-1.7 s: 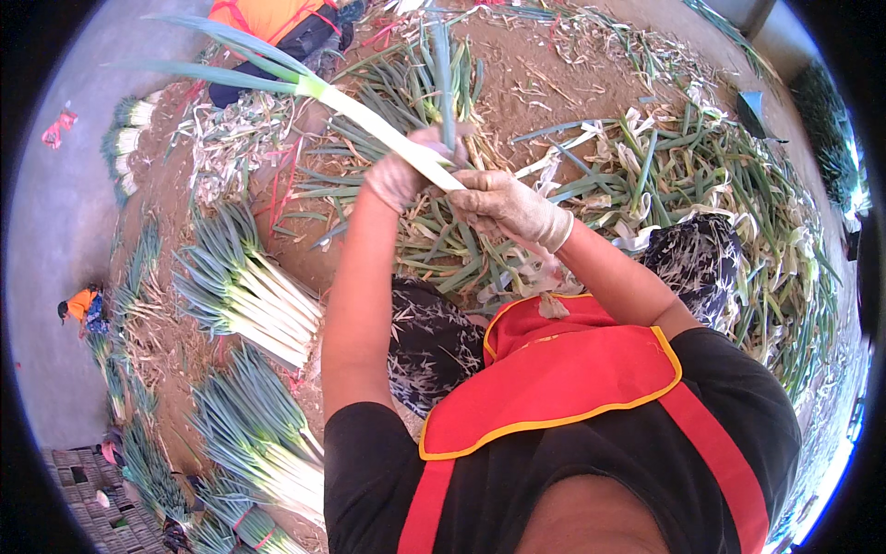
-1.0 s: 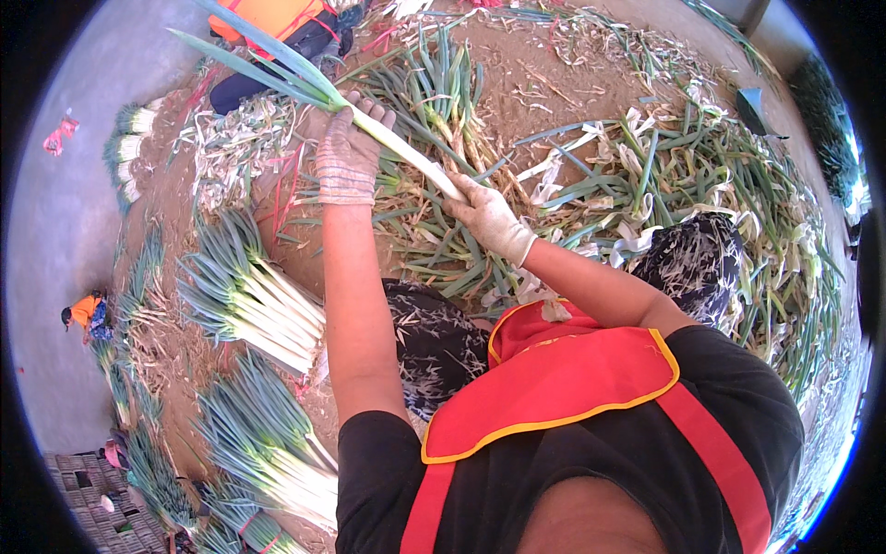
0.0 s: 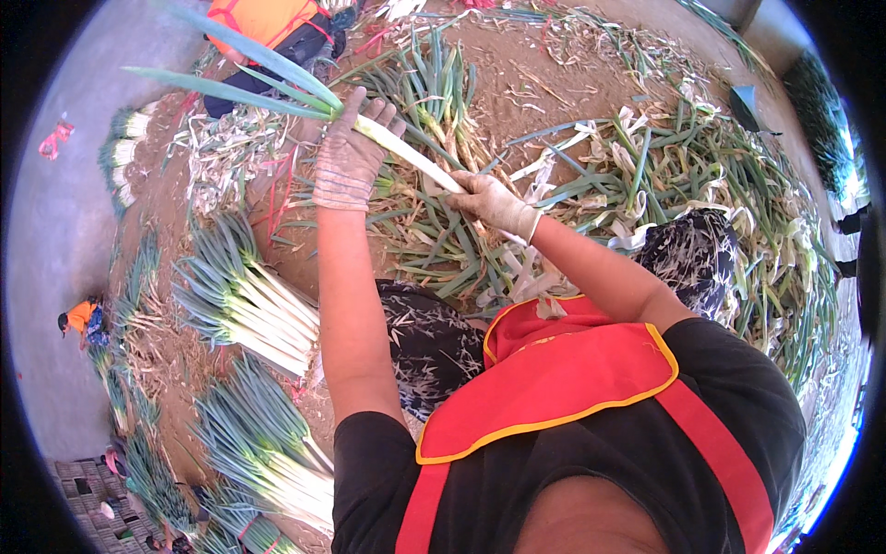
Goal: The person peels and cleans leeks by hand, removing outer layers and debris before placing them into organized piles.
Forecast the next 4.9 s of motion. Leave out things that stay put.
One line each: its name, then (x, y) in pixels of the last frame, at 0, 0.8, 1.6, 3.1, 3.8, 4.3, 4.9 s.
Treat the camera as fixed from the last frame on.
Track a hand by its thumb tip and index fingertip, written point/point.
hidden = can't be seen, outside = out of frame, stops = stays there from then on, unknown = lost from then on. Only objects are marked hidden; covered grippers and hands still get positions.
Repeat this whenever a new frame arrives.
slender leek with green leaves: (363, 125) (327, 132) (297, 167) (300, 164) (290, 113) (295, 137) (312, 117)
left hand: (358, 109)/(361, 94) (313, 110)/(321, 102) (225, 146)/(240, 162) (228, 150)/(242, 139) (303, 111)/(309, 99) (271, 122)/(282, 102) (309, 105)/(312, 91)
right hand: (448, 203)/(442, 189) (434, 186)/(441, 178) (568, 246)/(565, 244) (456, 216)/(457, 197) (399, 182)/(407, 175) (444, 207)/(451, 198) (419, 213)/(405, 198)

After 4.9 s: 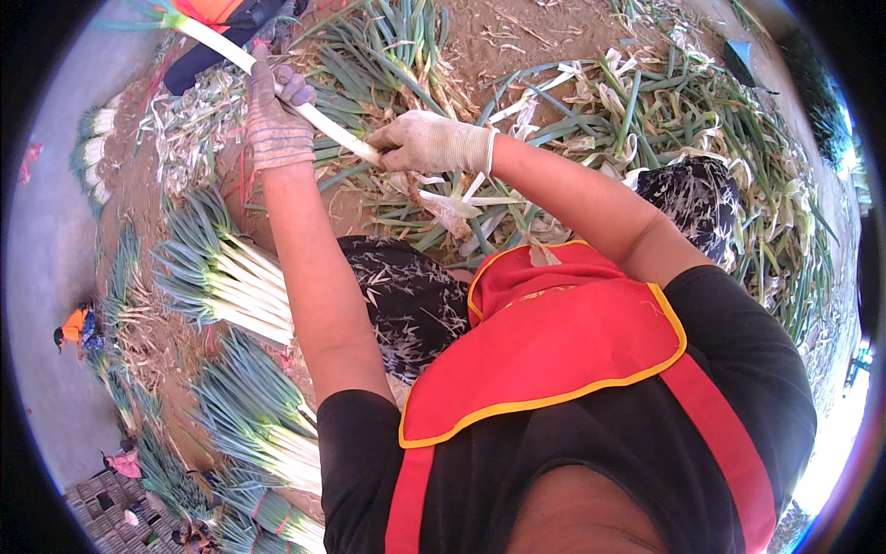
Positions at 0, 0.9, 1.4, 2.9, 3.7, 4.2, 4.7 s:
slender leek with green leaves: (263, 73) (266, 49) (274, 72) (284, 88) (282, 118) (275, 125) (278, 128)
left hand: (259, 62)/(263, 46) (269, 56)/(285, 41) (266, 60)/(272, 48) (253, 67)/(263, 58) (247, 72)/(255, 90) (215, 85)/(231, 68) (207, 99)/(235, 69)
right hand: (388, 161)/(372, 147) (386, 167)/(366, 140) (415, 177)/(394, 169) (427, 184)/(412, 174) (424, 195)/(417, 193) (436, 193)/(417, 191) (434, 203)/(426, 203)

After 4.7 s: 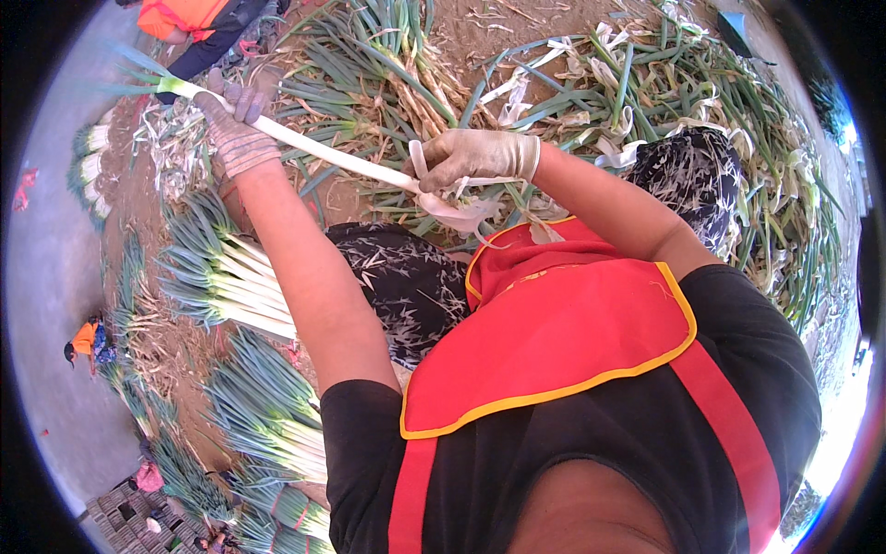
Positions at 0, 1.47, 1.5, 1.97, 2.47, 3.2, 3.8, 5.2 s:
slender leek with green leaves: (263, 123) (253, 99) (248, 101) (183, 203) (200, 309) hidden hidden hidden
thick leek with green leaves: hidden hidden hidden hidden hidden hidden (429, 84) (348, 45)
left hand: (193, 103)/(219, 71) (232, 88)/(251, 89) (231, 90)/(248, 92) (175, 193)/(184, 193) (204, 300)/(193, 305) (266, 349)/(264, 339) (360, 294)/(343, 289) (313, 39)/(336, 30)
right hand: (424, 185)/(417, 186) (422, 144)/(418, 155) (421, 144)/(419, 156) (506, 154)/(498, 152) (499, 181)/(505, 186) (502, 141)/(509, 138) (513, 134)/(514, 132) (387, 79)/(396, 63)

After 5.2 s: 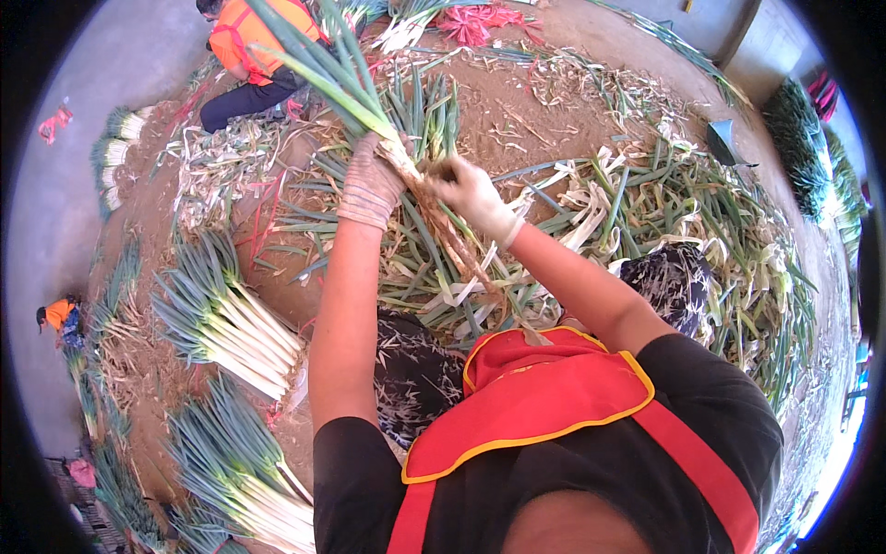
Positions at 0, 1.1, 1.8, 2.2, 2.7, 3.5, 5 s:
thick leek with green leaves: (388, 138) (339, 147) (361, 82) (362, 152) (373, 161) (300, 185) (335, 133)
left hand: (374, 130)/(393, 128) (297, 136)/(327, 123) (442, 199)/(441, 197) (320, 128)/(351, 116) (352, 123)/(371, 124) (239, 158)/(258, 154) (325, 127)/(345, 120)
right hand: (428, 185)/(436, 171) (426, 224)/(420, 219) (435, 155)/(430, 145) (452, 223)/(454, 221) (400, 148)/(410, 138) (544, 271)/(555, 265) (399, 186)/(395, 190)

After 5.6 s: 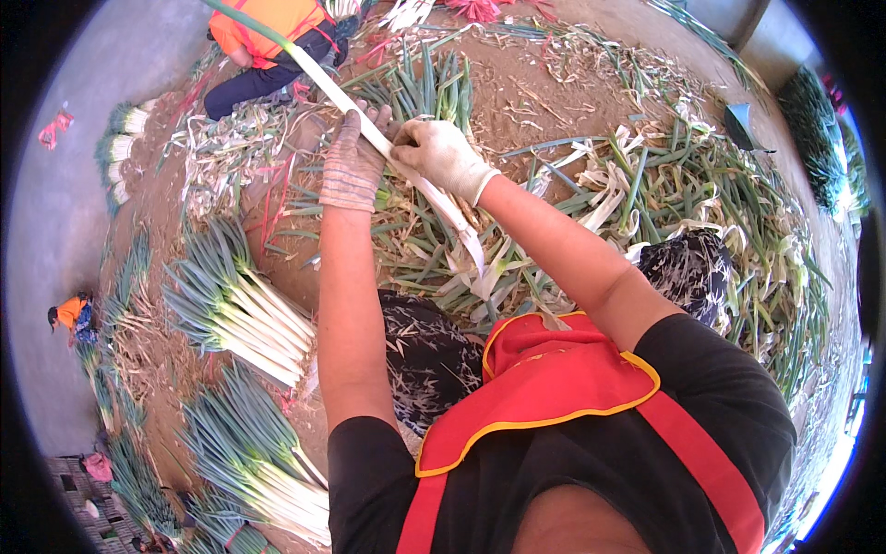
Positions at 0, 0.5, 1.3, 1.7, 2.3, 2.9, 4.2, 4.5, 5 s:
thick leek with green leaves: (349, 109) (354, 95) (352, 138) (355, 142) (343, 166) (353, 138) (200, 307) (236, 326) (230, 303)
left hand: (355, 109)/(359, 104) (347, 108)/(368, 102) (316, 115)/(342, 105) (311, 116)/(344, 103) (271, 137)/(298, 123) (341, 114)/(354, 116) (193, 297)/(195, 296) (277, 335)/(261, 342) (245, 310)/(245, 299)
right hand: (397, 155)/(406, 149) (401, 144)/(408, 142) (430, 189)/(431, 190) (432, 228)/(433, 233) (461, 235)/(447, 241) (406, 205)/(403, 201) (537, 244)/(541, 242) (533, 238)/(539, 239) (402, 242)/(399, 230)

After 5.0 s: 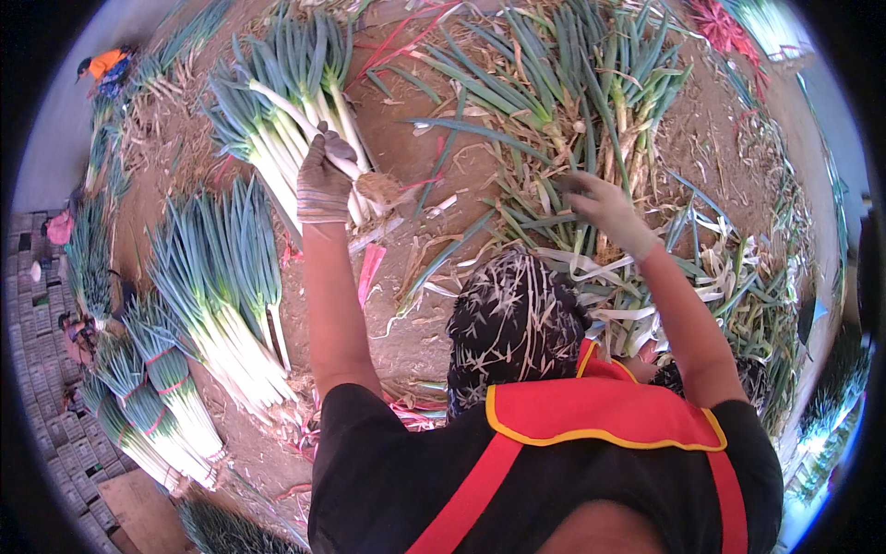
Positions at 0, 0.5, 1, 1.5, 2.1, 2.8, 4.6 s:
leek with long spreading leaves: hidden hidden hidden (625, 138) (635, 141) (685, 116) (688, 58)
left hand: (316, 137)/(324, 123) (318, 130)/(320, 128) (331, 187)/(311, 164) (336, 185)/(313, 163) (508, 212)/(505, 204) (727, 119)/(718, 110) (738, 206)/(721, 209)
right hand: (570, 200)/(566, 179) (468, 237)/(458, 232) (592, 267)/(590, 263) (666, 229)/(671, 226) (629, 189)/(630, 183) (687, 263)/(693, 235) (725, 268)/(728, 249)

